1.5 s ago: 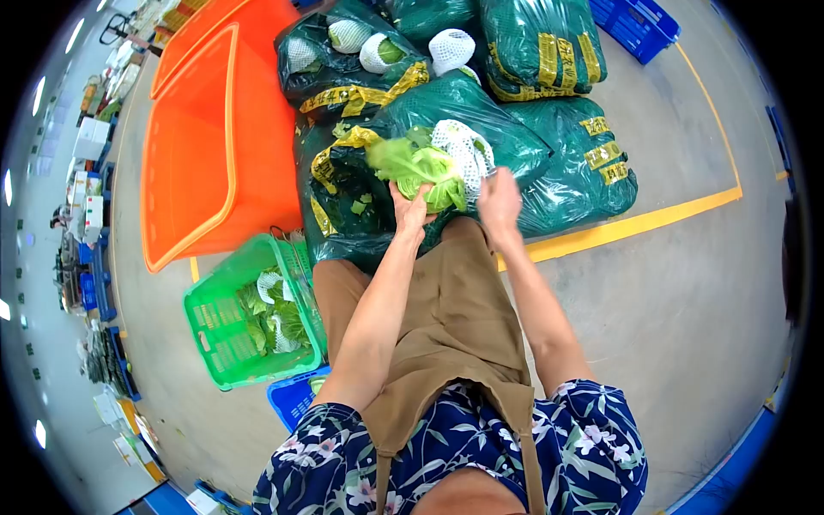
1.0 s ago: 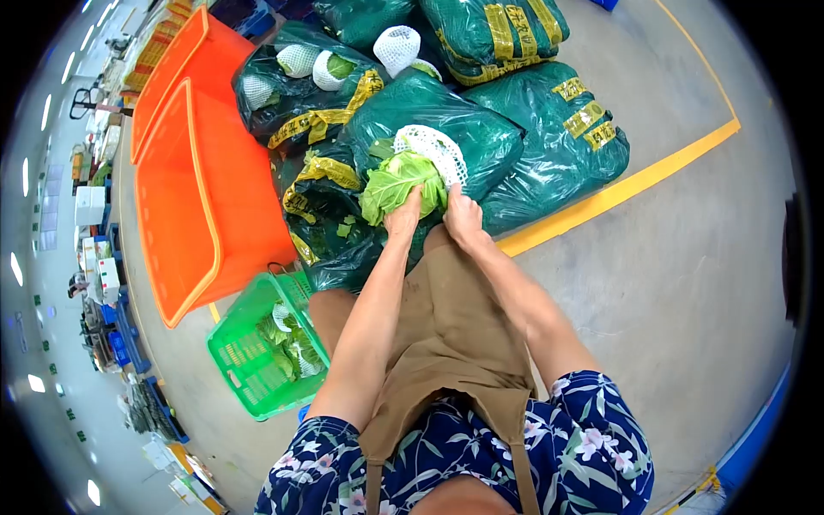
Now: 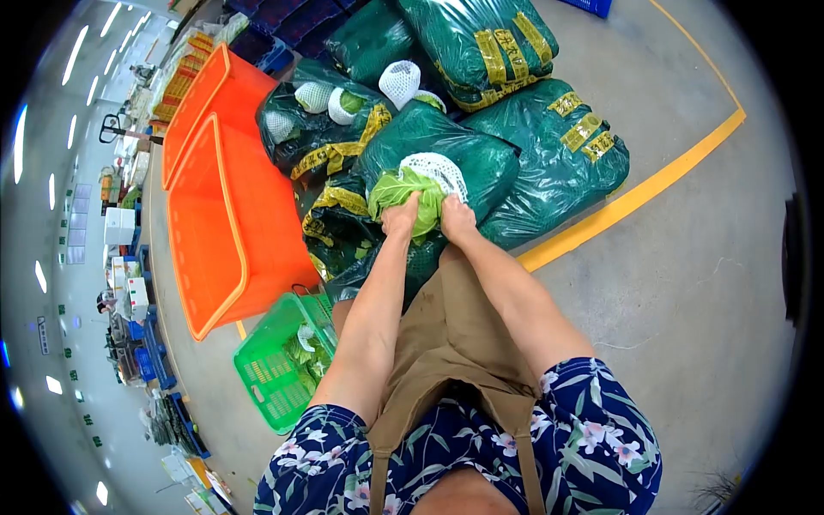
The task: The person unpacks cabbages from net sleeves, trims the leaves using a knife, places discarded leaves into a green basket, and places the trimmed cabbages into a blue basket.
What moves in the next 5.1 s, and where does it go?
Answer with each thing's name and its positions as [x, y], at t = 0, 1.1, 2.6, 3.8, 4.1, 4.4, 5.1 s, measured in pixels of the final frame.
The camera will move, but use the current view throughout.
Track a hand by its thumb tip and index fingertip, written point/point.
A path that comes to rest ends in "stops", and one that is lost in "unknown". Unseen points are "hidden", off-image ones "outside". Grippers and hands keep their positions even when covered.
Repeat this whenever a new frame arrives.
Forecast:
curved knife with wooden handle: hidden [422, 188] [274, 293] [276, 410] [280, 408] [245, 380] [267, 418]
green cabbage: [409, 200] [398, 206] [300, 317] [293, 425] [293, 418] [307, 406] [301, 430]
white foam net sleeve: [436, 173] [430, 173] [280, 276] [273, 422] stops
pale green cabbage leaf: hidden hidden hidden hidden [275, 415] [263, 399] hidden
left hand: [419, 191]/[395, 201] [403, 203]/[376, 199] [289, 338]/[305, 304] [302, 437]/[293, 412] [306, 432]/[300, 403] [310, 431]/[304, 402] [304, 426]/[298, 413]
right hand: [450, 212]/[453, 204] [423, 198]/[426, 186] [300, 323]/[278, 294] [295, 428]/[270, 412] [279, 416]/[278, 411] [251, 393]/[256, 388] [283, 432]/[270, 416]

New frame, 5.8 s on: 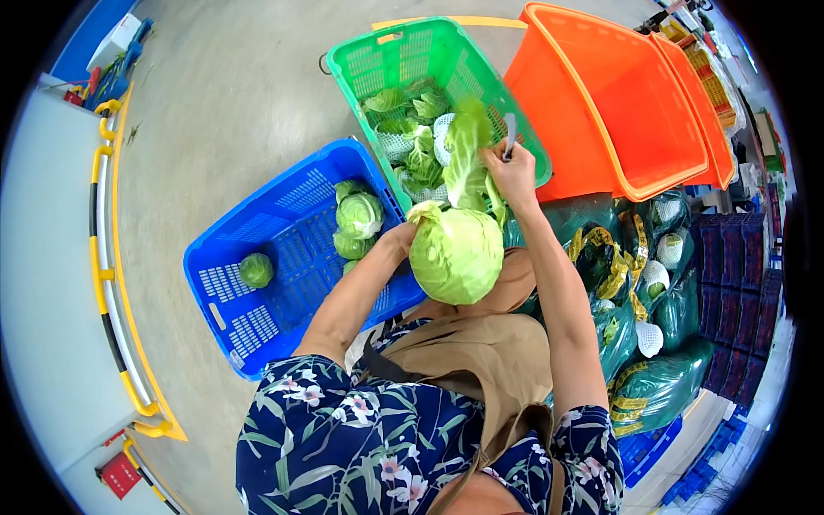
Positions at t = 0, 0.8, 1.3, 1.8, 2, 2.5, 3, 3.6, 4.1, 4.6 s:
curved knife with wooden handle: [509, 138] [443, 175] [438, 202] [394, 259] [410, 281] [578, 250] [620, 318] [616, 343] [606, 349] [621, 332]
green cabbage: [456, 255] [428, 265] [402, 258] [395, 253] [389, 253] [328, 275] hidden hidden hidden hidden
green cabbage: hidden hidden hidden hidden hidden hidden [613, 313] [593, 319] [615, 328] [606, 320]
white foam net sleeve: hidden hidden hidden hidden hidden hidden [613, 309] [591, 305] [615, 322] [607, 314]
left hand: [435, 206]/[456, 217] [410, 222]/[426, 244] [373, 234]/[394, 246] [365, 237]/[387, 244] [355, 243]/[385, 247] [312, 280]/[330, 276] [619, 298]/[620, 295] [608, 297]/[593, 293] [622, 315]/[618, 310] [618, 304]/[606, 298]
right hand: [484, 153]/[498, 162] [436, 200]/[435, 196] [423, 222]/[435, 220] [401, 262]/[398, 251] [397, 266]/[397, 267] [561, 244]/[562, 244] [611, 314]/[614, 330] [608, 345]/[608, 349] [607, 349]/[607, 348] [613, 338]/[616, 337]

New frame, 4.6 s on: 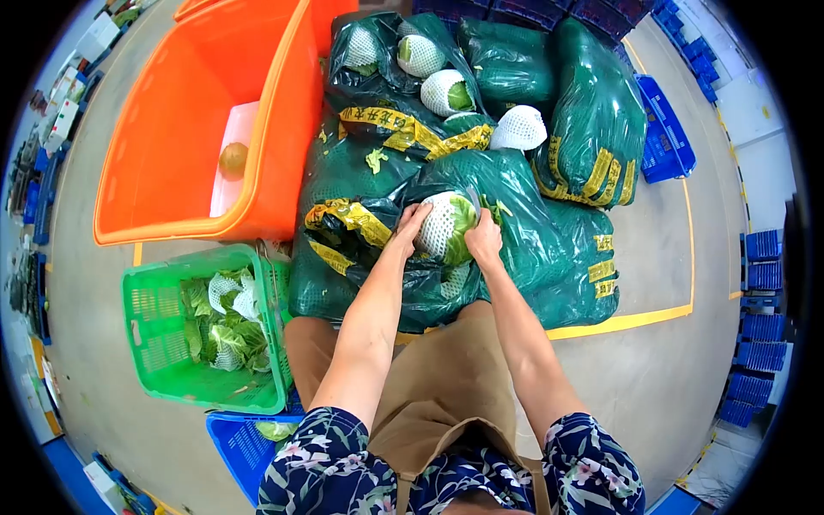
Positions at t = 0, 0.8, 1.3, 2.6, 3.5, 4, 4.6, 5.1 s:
curved knife with wooden handle: [475, 206] [412, 316] [428, 298] [388, 247] [389, 231] [397, 230] [401, 242] [399, 240]
green cabbage: [447, 228] [383, 266] [386, 280] [369, 250] [371, 233] [375, 231] [378, 234] [368, 256]
white foam net sleeve: [438, 225] [385, 265] [387, 280] [332, 232] [334, 212] [338, 209] [348, 204] [345, 237]
left hand: [430, 203]/[424, 206] [372, 274]/[360, 257] [352, 284]/[353, 280] [368, 271]/[344, 217] [376, 253]/[363, 202] [381, 245]/[371, 200] [379, 248]/[372, 204] [361, 288]/[353, 237]
right hand: [476, 226]/[479, 214] [406, 291]/[405, 283] [407, 273]/[428, 264] [397, 273]/[402, 265] [400, 252]/[403, 248] [405, 243]/[407, 240] [409, 259]/[410, 255] [406, 254]/[410, 249]

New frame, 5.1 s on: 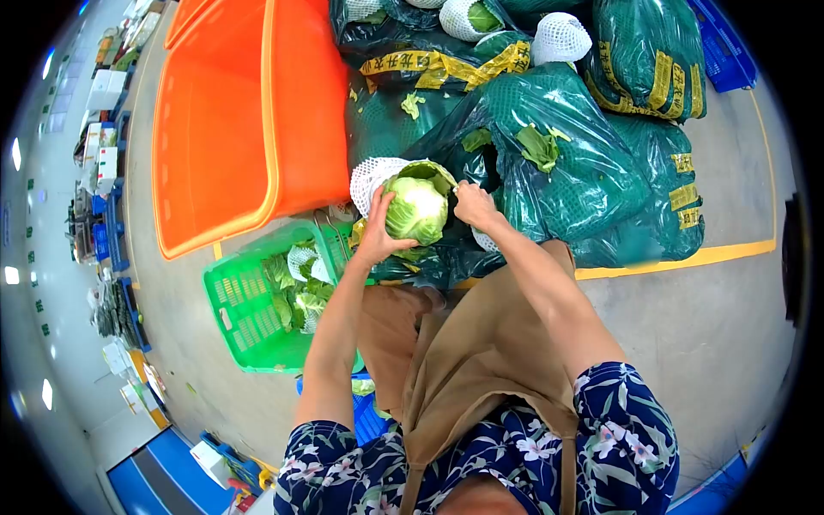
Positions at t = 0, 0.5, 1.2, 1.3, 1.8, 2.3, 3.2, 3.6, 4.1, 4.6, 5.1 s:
curved knife with wooden handle: [452, 184] [438, 185] [455, 200] [460, 192] [438, 172] [412, 243] [526, 215] [488, 190] [535, 219] [526, 216] [470, 235]
green cabbage: [416, 210] [422, 220] [434, 220] [428, 217] [429, 263] [408, 294] [383, 422] [397, 401] hidden hidden hidden
green cabbage: [487, 234] [487, 234] [487, 234] [487, 234] [487, 234] [487, 234] [487, 234] [487, 234] [487, 234] [502, 219] [440, 228]
white foam net sleeve: [485, 238] [485, 238] [485, 238] [485, 238] [485, 238] [485, 238] [485, 238] [485, 238] [485, 238] [503, 233] [436, 212]
large dark green cabbage leaf: hidden [430, 255] [456, 274] [471, 267] [385, 234] stops
left hand: [415, 244]/[396, 193] [453, 263]/[437, 237] [449, 217]/[403, 192] [435, 217]/[403, 192] [435, 286]/[399, 247] [409, 313]/[383, 283] [377, 437]/[384, 421] [384, 401]/[382, 403] [484, 214]/[485, 203] [491, 199]/[485, 213] [420, 236]/[409, 224]
right hand: [462, 198]/[465, 191] [431, 213]/[437, 202] [470, 235]/[457, 191] [475, 227]/[458, 183] [443, 202]/[448, 184] [413, 288]/[417, 259] [503, 233]/[508, 232] [479, 219]/[479, 210] [535, 244]/[538, 233] [519, 237]/[527, 213] [461, 259]/[463, 229]

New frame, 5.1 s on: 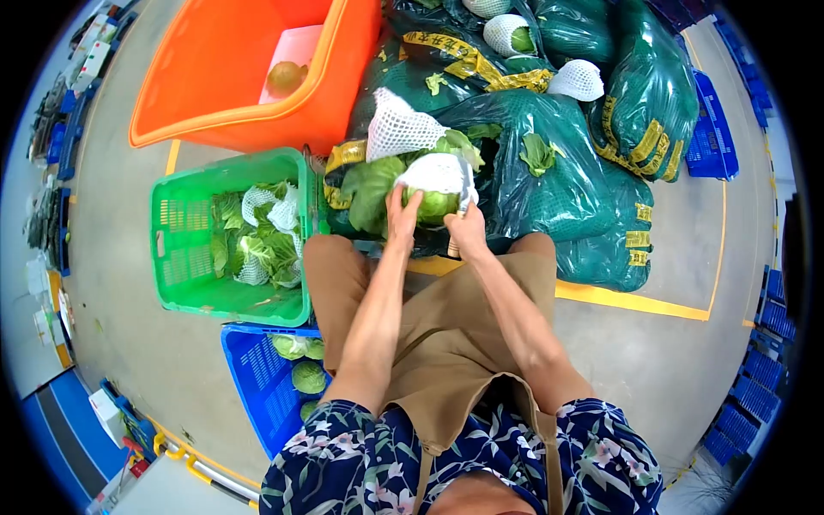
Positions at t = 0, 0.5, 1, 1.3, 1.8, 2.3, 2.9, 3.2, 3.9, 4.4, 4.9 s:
curved knife with wooden handle: [463, 203] [468, 152] [490, 178] [461, 188] [468, 183] [486, 194] [464, 176] [515, 177] [502, 145] [513, 182] [526, 217]
green cabbage: [436, 189] [444, 192] [449, 189] [449, 193] [452, 188] [451, 191] [441, 194] [466, 187] [484, 214] [485, 220] [430, 249]
white foam net sleeve: [438, 174] [445, 167] [456, 168] [454, 167] [459, 163] [458, 167] [425, 173] [441, 194] [448, 207] [452, 209] [474, 221]
left hand: [418, 190]/[405, 179] [444, 218]/[432, 166] [458, 210]/[430, 163] [460, 212]/[428, 166] [460, 207]/[437, 161] [453, 212]/[436, 162] [433, 231]/[411, 183] [445, 194]/[437, 169] [487, 241]/[462, 191] [465, 198]/[469, 206] [409, 230]/[438, 216]
right hand: [450, 222]/[457, 197] [465, 171]/[463, 164] [485, 181]/[497, 178] [481, 205]/[481, 199] [482, 199]/[484, 195] [490, 204]/[493, 203] [445, 203]/[468, 169] [493, 191]/[497, 175] [481, 160]/[498, 172] [499, 193]/[501, 205] [499, 226]/[498, 212]

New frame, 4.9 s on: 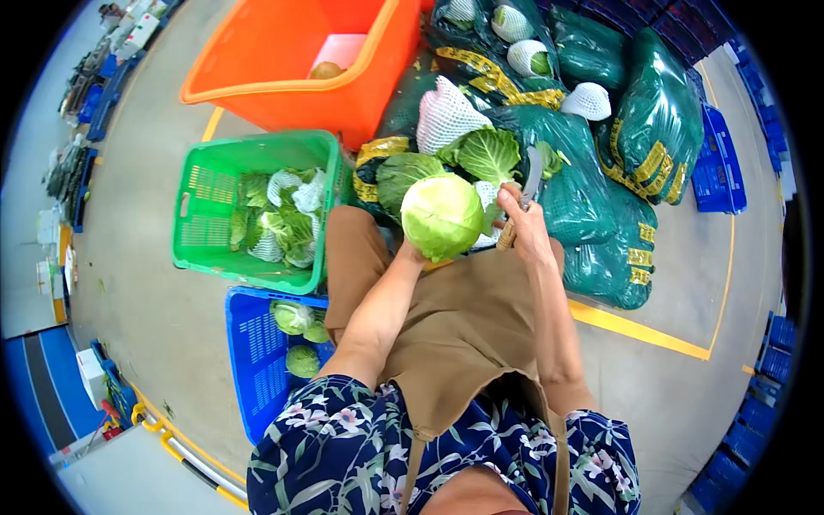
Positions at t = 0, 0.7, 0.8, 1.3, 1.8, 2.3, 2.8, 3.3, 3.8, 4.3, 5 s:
curved knife with wooden handle: [528, 191] [514, 207] [527, 207] [580, 180] [594, 190] [497, 222] [549, 228] [587, 169] [551, 161] [488, 173] [473, 188]
green cabbage: [442, 216] [302, 353] [319, 354] hidden hidden hidden hidden hidden hidden hidden hidden
green cabbage: hidden hidden hidden hidden hidden hidden [573, 156] [558, 170] [535, 151] [464, 185] [440, 190]
white foam net sleeve: hidden hidden hidden hidden hidden hidden [568, 160] [558, 174] [531, 159] [470, 204] [463, 180]
left hand: [425, 196]/[452, 187] [283, 356]/[290, 340] [299, 361]/[310, 347] [392, 187]/[393, 183] [541, 167]/[535, 167] [532, 154]/[531, 158] [553, 72]/[559, 80] [548, 155]/[536, 161] [516, 133]/[525, 141] [468, 186]/[460, 173] [449, 208]/[444, 183]
right hand: [503, 192]/[504, 189] [490, 212]/[487, 217] [505, 209]/[504, 216] [570, 185]/[578, 196] [598, 176]/[593, 182] [498, 213]/[490, 227] [538, 217]/[538, 228] [580, 167]/[577, 170] [546, 169]/[551, 167] [475, 185]/[473, 178] [460, 194]/[455, 198]

